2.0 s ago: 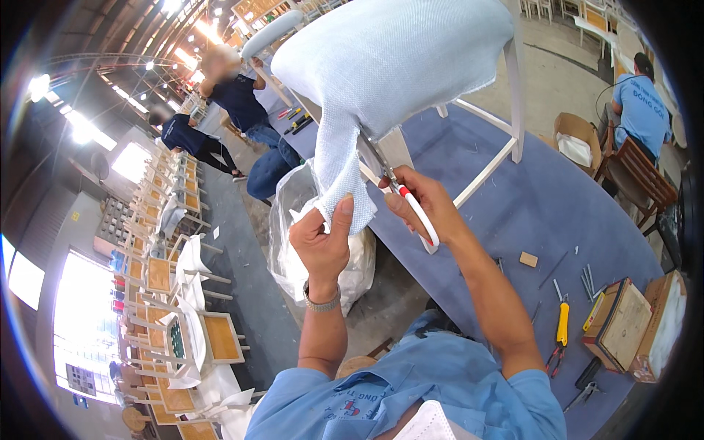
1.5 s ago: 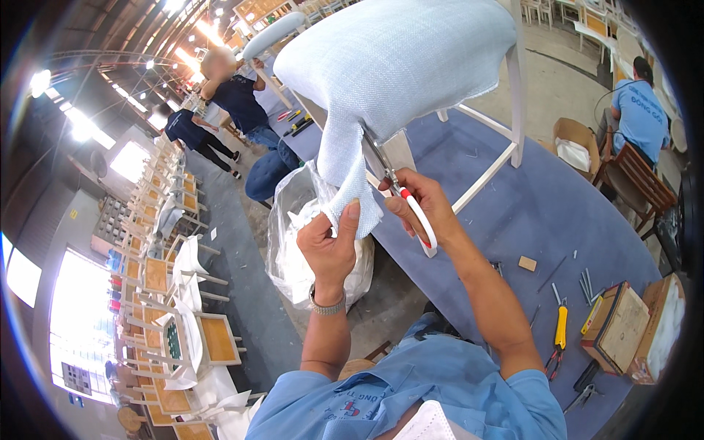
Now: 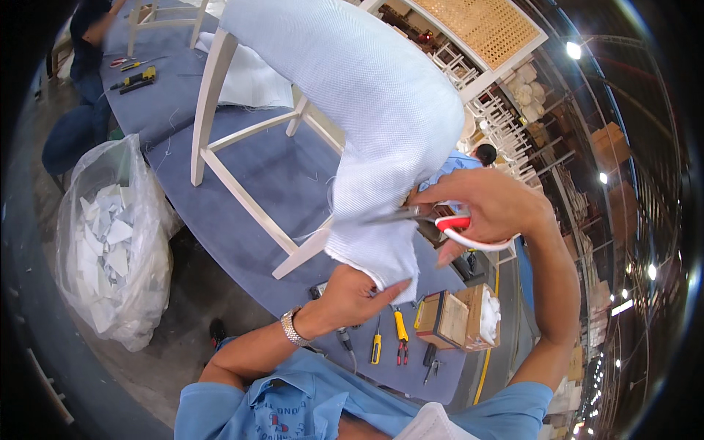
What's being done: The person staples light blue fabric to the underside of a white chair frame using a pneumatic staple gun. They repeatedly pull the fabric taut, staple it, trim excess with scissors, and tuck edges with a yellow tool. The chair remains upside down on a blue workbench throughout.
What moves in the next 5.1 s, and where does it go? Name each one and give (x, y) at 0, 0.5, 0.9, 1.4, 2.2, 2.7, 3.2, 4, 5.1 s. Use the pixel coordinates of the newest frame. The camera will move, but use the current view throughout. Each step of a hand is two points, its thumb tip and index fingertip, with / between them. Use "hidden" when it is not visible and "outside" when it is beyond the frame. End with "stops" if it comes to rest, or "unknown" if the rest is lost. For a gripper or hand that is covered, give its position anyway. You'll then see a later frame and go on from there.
red and white scissors: (438, 220) (391, 232) (355, 306) (316, 339) (387, 300) (388, 306) stops
silver pneumatic staple gun: (328, 302) (328, 302) (328, 302) (328, 302) (328, 302) (332, 301) (341, 288) (381, 242) (342, 298)
light blue fabric scrap: (374, 251) (359, 269) (241, 266) hidden hidden hidden hidden hidden hidden
left hand: (406, 285)/(408, 275) (395, 312)/(398, 296) (245, 282)/(245, 286) (173, 254)/(170, 261) (339, 194)/(325, 155) (346, 172)/(347, 162) (323, 156)/(323, 146) (320, 169)/(331, 158) (331, 170)/(337, 163)
right hand: (440, 265)/(426, 205) (392, 274)/(387, 226) (355, 329)/(351, 302) (310, 346)/(315, 327) (377, 306)/(382, 297) (318, 315)/(327, 292) (334, 301)/(343, 284) (326, 241)/(383, 227) (312, 310)/(341, 288)

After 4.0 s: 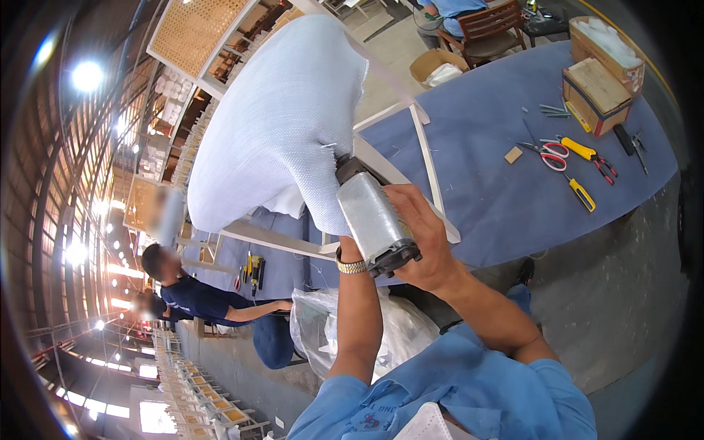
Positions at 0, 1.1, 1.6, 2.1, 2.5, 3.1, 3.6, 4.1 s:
silver pneumatic staple gun: (374, 218) (455, 244) (543, 213) (552, 194) stops
white chair with light blue fabric seat: (280, 126) (280, 126) (287, 100) (287, 104) (287, 104) (288, 108) (288, 104) (283, 94)
left hand: (347, 185)/(343, 168) (346, 180)/(349, 165) (427, 131)/(423, 127) (398, 140)/(374, 136) (410, 99)/(376, 127) (417, 128)/(417, 133) (418, 111)/(419, 126) (415, 117)/(413, 127)
right hand: (374, 245)/(382, 187) (466, 263)/(465, 224) (539, 224)/(539, 200) (454, 58)/(429, 31) (397, 60)/(336, 48) (393, 64)/(332, 58) (397, 60)/(359, 66) (362, 87)/(327, 36)

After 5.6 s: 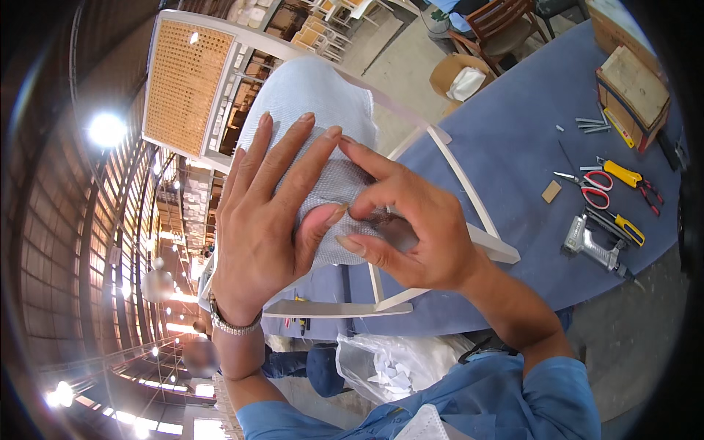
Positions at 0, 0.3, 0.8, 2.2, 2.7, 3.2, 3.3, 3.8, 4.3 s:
white chair with light blue fabric seat: (299, 143) (305, 149) (311, 153) (295, 170) (284, 199) (288, 185) (291, 183) (289, 176) (290, 189)
left hand: (345, 210)/(332, 136) (342, 199)/(322, 133) (345, 200)/(323, 133) (364, 204)/(316, 117) (449, 312)/(391, 229) (371, 219)/(383, 162) (371, 222)/(388, 152) (382, 208)/(398, 159) (413, 192)/(406, 163)
right hand: (349, 243)/(368, 214) (357, 257)/(389, 232) (383, 249)/(414, 238) (403, 237)/(420, 233) (413, 224)/(424, 220) (405, 227)/(408, 214) (403, 229)/(403, 211) (407, 225)/(412, 223) (324, 229)/(302, 125)

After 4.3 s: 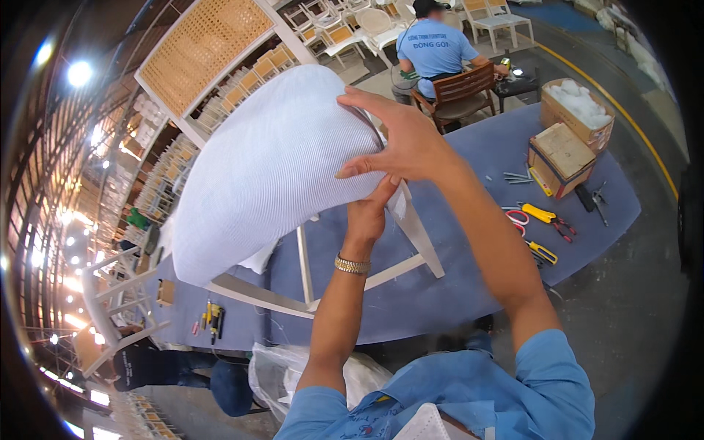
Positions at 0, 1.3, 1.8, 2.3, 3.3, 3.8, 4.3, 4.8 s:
silver pneumatic staple gun: hidden (502, 249) (446, 214) (439, 214) (441, 211) (441, 202) (492, 252) (502, 267)
white chair with light blue fabric seat: (275, 165) (283, 179) (275, 185) (296, 177) (330, 156) (315, 163) (295, 169) (315, 145)
left hand: (393, 177)/(388, 160) (395, 181)/(394, 167) (411, 172)/(404, 163) (422, 175)/(414, 165) (426, 191)/(424, 179) (426, 184)/(421, 174) (419, 168)/(410, 169) (431, 148)/(412, 137)
right hand: (347, 172)/(350, 103) (497, 256)/(498, 243) (439, 236)/(442, 223) (435, 238)/(436, 207) (421, 242)/(420, 218) (428, 244)/(431, 212) (488, 272)/(492, 250) (497, 283)/(497, 261)

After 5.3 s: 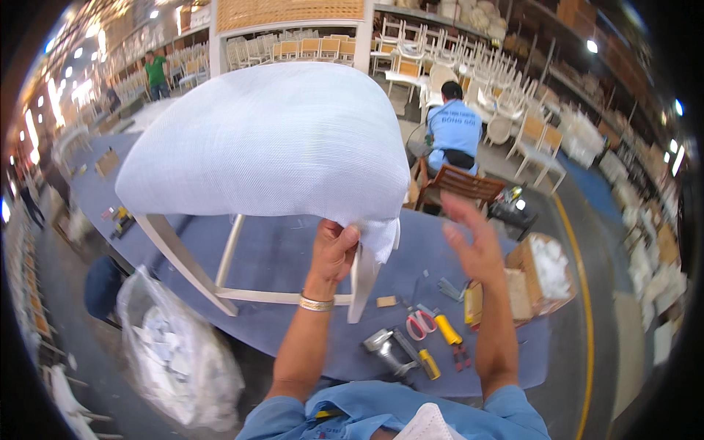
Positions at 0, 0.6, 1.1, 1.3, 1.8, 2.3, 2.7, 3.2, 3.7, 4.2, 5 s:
silver pneumatic staple gun: (392, 350) (392, 350) (392, 350) (392, 350) (382, 347) (414, 308) (388, 278) (372, 279) (374, 279) (378, 278) (391, 295)
white chair with light blue fabric seat: (269, 148) (249, 148) (259, 155) (259, 150) (254, 155) (263, 170) (268, 153) (278, 146) (281, 147) stops
left hand: (354, 228)/(356, 201) (372, 224)/(367, 201) (374, 229)/(369, 208) (377, 228)/(372, 207) (374, 222)/(368, 197) (373, 221)/(369, 206) (364, 221)/(365, 211) (351, 225)/(352, 215) (347, 218)/(354, 218) (347, 218)/(353, 215) (347, 219)/(348, 199)
right hand: (444, 230)/(446, 200) (262, 114)/(235, 35) (478, 200)/(465, 130) (399, 324)/(410, 308) (381, 359)/(391, 337) (396, 320)/(407, 304) (359, 299)/(368, 285) (349, 301)/(369, 273) (350, 300)/(378, 262) (353, 296)/(373, 269) (369, 315)/(386, 290)

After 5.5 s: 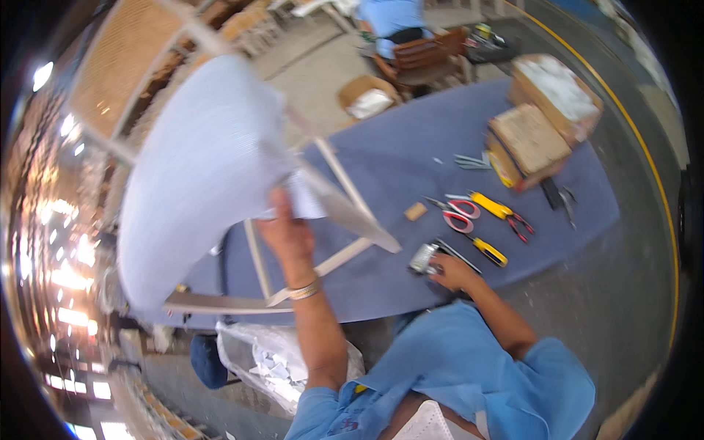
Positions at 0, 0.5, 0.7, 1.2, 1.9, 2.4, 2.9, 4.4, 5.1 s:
yellow and black screwdriver: (488, 251) (480, 250) (485, 246) (327, 310) (346, 223) (361, 112) (465, 205) (438, 309) (438, 309)
small brown cardboard piece: (416, 211) (416, 211) (416, 211) (416, 211) (416, 211) (416, 211) (416, 211) (242, 252) (243, 251)
white chair with light blue fabric seat: (204, 170) (217, 164) (200, 182) (183, 209) (184, 208) (201, 191) (194, 244) (164, 263) (173, 256)
left hand: (278, 190)/(264, 178) (267, 202)/(259, 186) (273, 192)/(280, 185) (251, 192)/(280, 162) (269, 189)/(287, 166) (262, 190)/(291, 187) (255, 287)/(204, 300) (261, 271)/(245, 241) (267, 270)/(242, 243)
right hand: (433, 279)/(430, 263) (484, 263)/(489, 249) (491, 256)/(492, 243) (349, 313)/(327, 331) (332, 231)/(298, 205) (381, 94)/(352, 104) (453, 212)/(454, 200) (249, 252)/(259, 237) (254, 252)/(262, 233)

